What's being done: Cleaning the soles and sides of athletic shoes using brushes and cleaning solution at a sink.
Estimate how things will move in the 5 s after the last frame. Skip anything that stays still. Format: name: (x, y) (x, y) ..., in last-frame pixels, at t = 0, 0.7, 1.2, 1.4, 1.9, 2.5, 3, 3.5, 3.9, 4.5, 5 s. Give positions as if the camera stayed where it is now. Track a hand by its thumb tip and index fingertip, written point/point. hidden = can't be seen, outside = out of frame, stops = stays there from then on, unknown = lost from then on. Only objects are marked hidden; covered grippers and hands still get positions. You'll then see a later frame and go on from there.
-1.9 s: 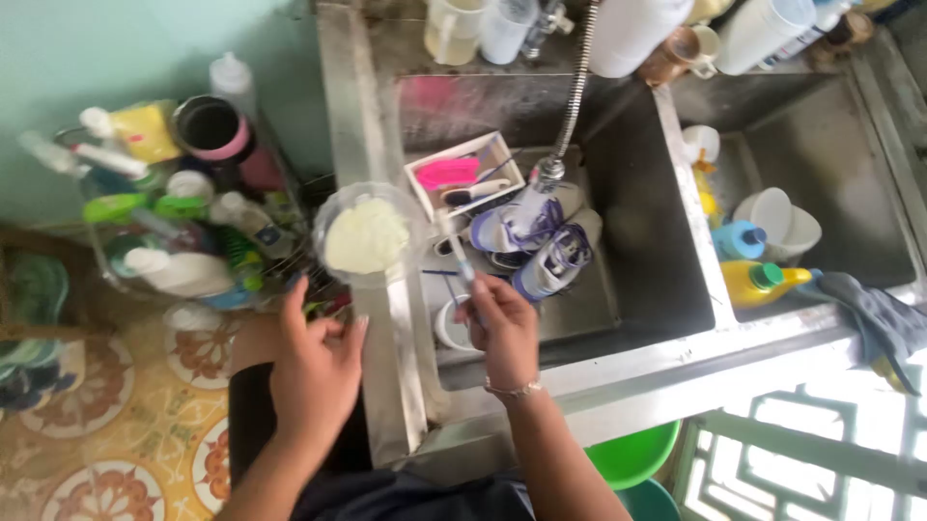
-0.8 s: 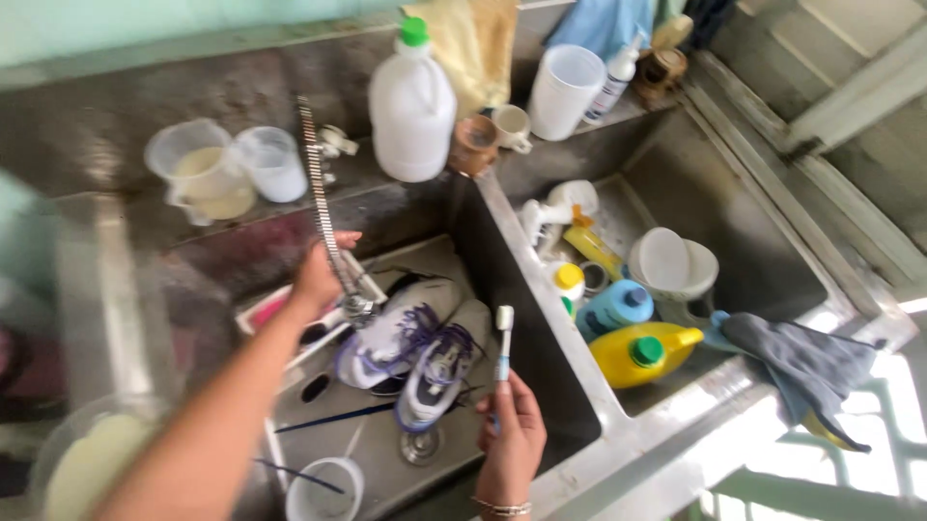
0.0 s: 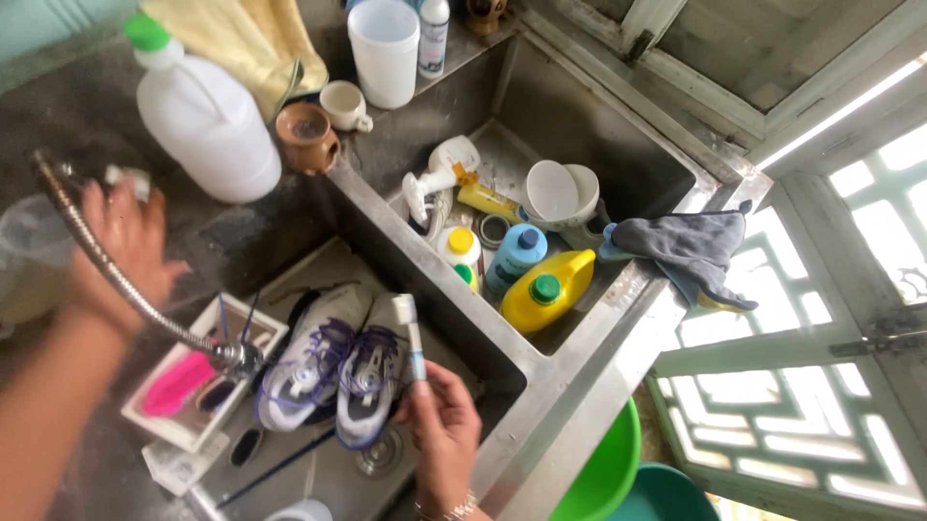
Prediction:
blue and white toothbrush: (414, 347) (570, 204) (573, 187) (572, 190) (568, 200) (456, 442) outside outside outside outside outside
white sneaker with gray sole: hidden (464, 192) (464, 192) (462, 198) (432, 169) outside outside outside outside outside outside
left hand: (181, 264)/(155, 194) (460, 224)/(462, 217) (463, 222)/(460, 217) (458, 216)/(451, 211) (371, 137)/(389, 146) outside outside outside outside outside outside
right hand: (415, 382)/(414, 359) (562, 237)/(568, 227) (566, 219)/(574, 207) (563, 224)/(574, 211) (558, 234)/(573, 216) (478, 489)/(480, 461) outside outside outside outside outside

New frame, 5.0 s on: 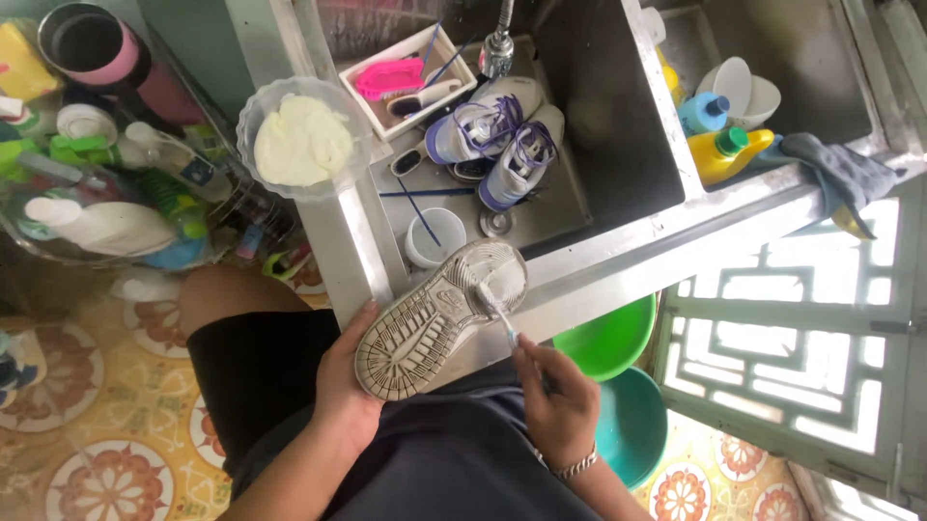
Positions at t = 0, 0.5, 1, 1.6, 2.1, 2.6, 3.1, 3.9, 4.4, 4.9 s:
blue and white toothbrush: (508, 327) (531, 307) (533, 260) (328, 149) (339, 155) (503, 301) (483, 309) (462, 318) (464, 333) (446, 375)
white sneaker with gray sole: (439, 318) (434, 320) (432, 324) (398, 337) (406, 330) (424, 306) (429, 306) stops
left hand: (366, 308)/(388, 306) (359, 311)/(378, 309) (355, 315)/(392, 329) (408, 434)/(356, 321) (396, 401)/(351, 315) (420, 366)/(374, 297) (422, 367)/(380, 302) (418, 366)/(377, 299) (416, 364)/(376, 304) (418, 365)/(379, 308)
right hand: (528, 344)/(532, 348) (529, 308)/(532, 299) (546, 283)/(551, 271) (347, 162)/(348, 149) (365, 154)/(368, 170) (517, 317)/(513, 308) (485, 329)/(489, 316) (475, 337)/(471, 331) (478, 353)/(477, 347) (476, 381)/(478, 379)

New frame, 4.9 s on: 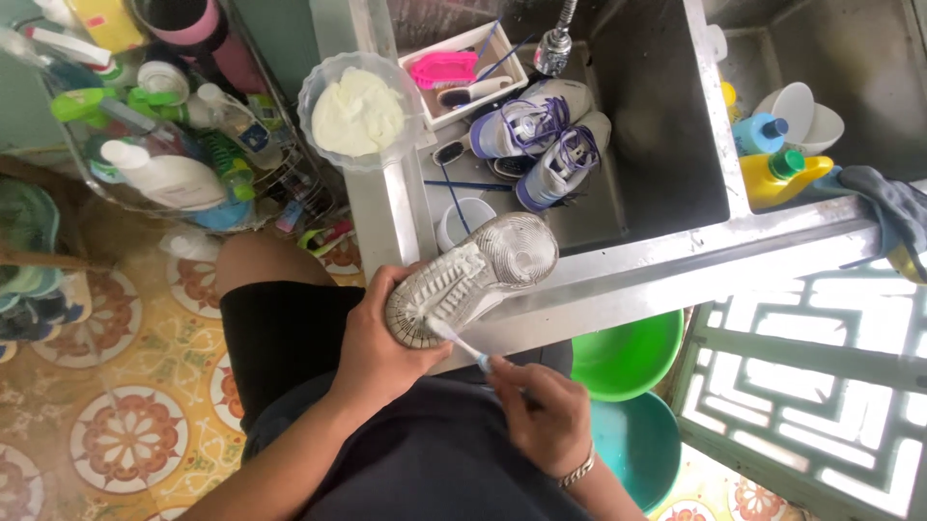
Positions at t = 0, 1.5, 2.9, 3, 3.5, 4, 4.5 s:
blue and white toothbrush: (478, 357) (521, 308) (543, 291) (584, 277) (545, 299) (741, 228) (734, 211)
white sneaker with gray sole: (472, 279) (478, 281) (474, 285) (475, 285) (482, 279) (538, 233) (605, 104)
left hand: (455, 341)/(425, 282) (462, 336)/(431, 278) (459, 336)/(430, 278) (460, 336)/(428, 278) (467, 329)/(436, 276) (565, 243)/(536, 182) (625, 139)/(577, 110)
right hand: (507, 367)/(508, 366) (531, 320)/(535, 312) (564, 307)/(568, 301) (578, 299)/(582, 296) (561, 319)/(566, 314) (719, 253)/(732, 247) (724, 233)/(734, 227)

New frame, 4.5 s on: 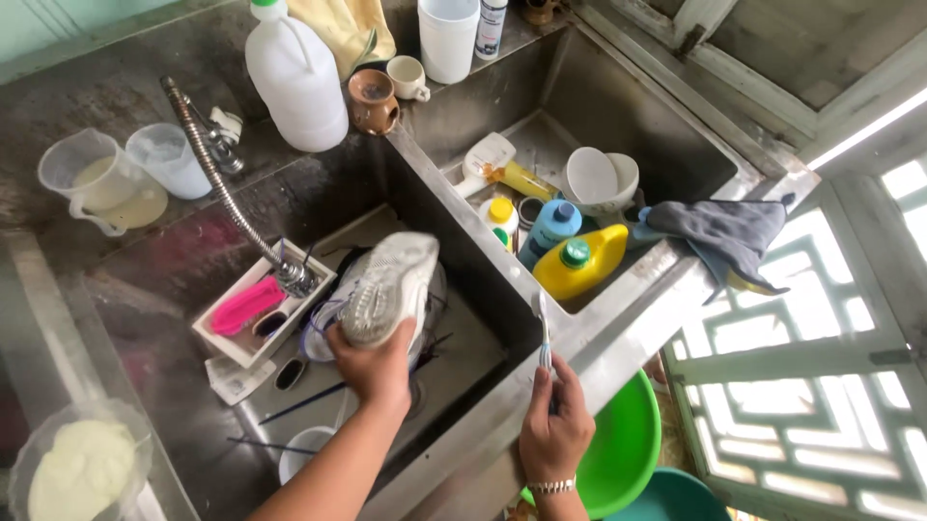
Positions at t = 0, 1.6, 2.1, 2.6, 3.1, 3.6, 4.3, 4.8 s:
blue and white toothbrush: (545, 342) (677, 182) (645, 188) (749, 86) (516, 473) (241, 501) (128, 509) (243, 448)
white sneaker with gray sole: (388, 289) (386, 256) stops
white sneaker with gray sole: hidden (633, 237) (628, 227) (663, 137) (385, 423) outside outside outside
right hand: (544, 371)/(553, 356) (645, 221)/(679, 212) (639, 236)/(648, 223) (681, 147)/(710, 153) (437, 504)/(444, 482) outside/(271, 493) outside/(150, 498) (259, 453)/(264, 448)

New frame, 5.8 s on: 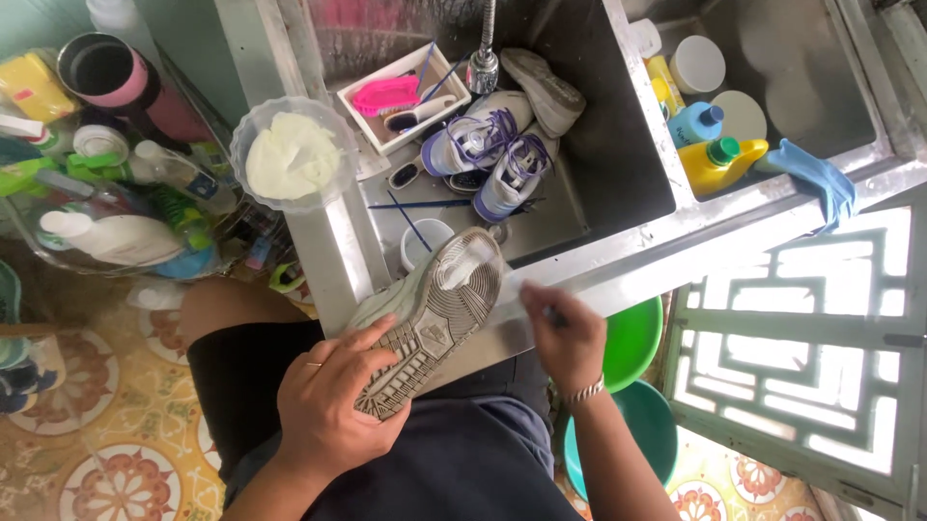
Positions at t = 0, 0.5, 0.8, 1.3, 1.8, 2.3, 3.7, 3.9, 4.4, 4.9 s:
blue and white toothbrush: (524, 289) (510, 269) (520, 265) (499, 312) (525, 294) (508, 325) (337, 163) (339, 175) (437, 166) (490, 313)
white sneaker with gray sole: (424, 321) (426, 319) (428, 319) (427, 316) (423, 317) (416, 308) (397, 331) (398, 327) (402, 315) (409, 313)
left hand: (401, 388)/(388, 358) (402, 383)/(381, 364) (404, 385)/(380, 367) (403, 384)/(378, 365) (400, 385)/(374, 366) (402, 378)/(364, 355) (391, 395)/(360, 358) (389, 395)/(359, 359) (391, 379)/(340, 343) (401, 370)/(344, 338)
right hand: (523, 300)/(524, 289) (518, 289)/(520, 280) (528, 284)/(527, 277) (514, 321)/(518, 321) (533, 318)/(532, 315) (528, 344)/(533, 345) (357, 174)/(360, 160) (358, 175)/(361, 175) (469, 167)/(460, 189) (505, 330)/(507, 314)

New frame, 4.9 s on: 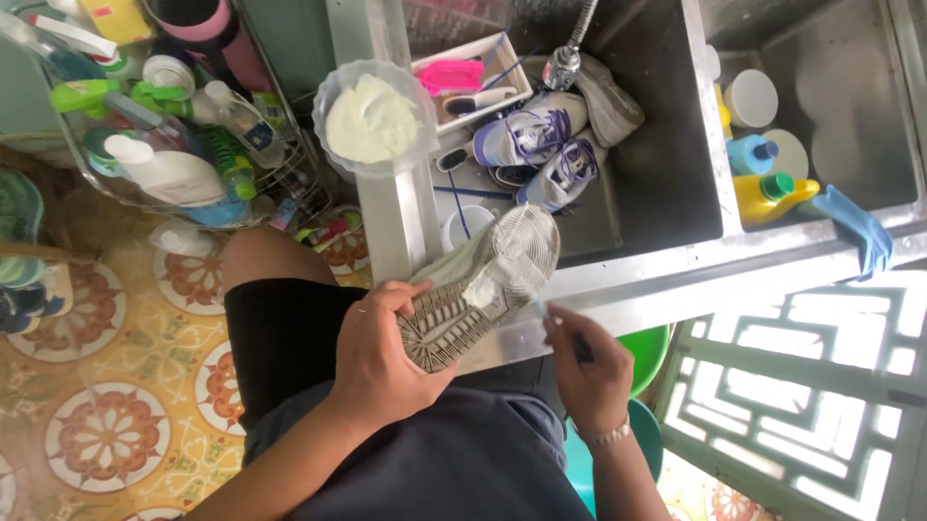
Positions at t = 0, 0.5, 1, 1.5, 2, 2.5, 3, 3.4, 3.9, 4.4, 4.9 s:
blue and white toothbrush: (539, 305) (544, 280) (559, 302) (545, 320) (482, 361) (500, 332) (490, 326) (493, 323) (476, 365) (429, 139) (447, 139)
white sneaker with gray sole: (475, 289) (479, 294) (477, 286) (478, 282) (473, 285) (468, 288) (469, 282) (467, 280) (464, 279) (456, 299) (455, 285)
left hand: (454, 345)/(412, 303) (456, 352)/(420, 307) (458, 344)/(418, 298) (466, 339)/(408, 303) (465, 345)/(404, 304) (458, 349)/(391, 303) (460, 344)/(392, 296) (460, 343)/(390, 293) stops
right hand: (552, 324)/(556, 309) (554, 292)/(557, 281) (570, 319)/(575, 309) (557, 342)/(561, 346) (498, 385)/(498, 371) (520, 352)/(518, 351) (508, 346)/(505, 344) (515, 346)/(510, 346) (501, 383)/(493, 372) (441, 153)/(448, 138) (469, 149)/(466, 144)

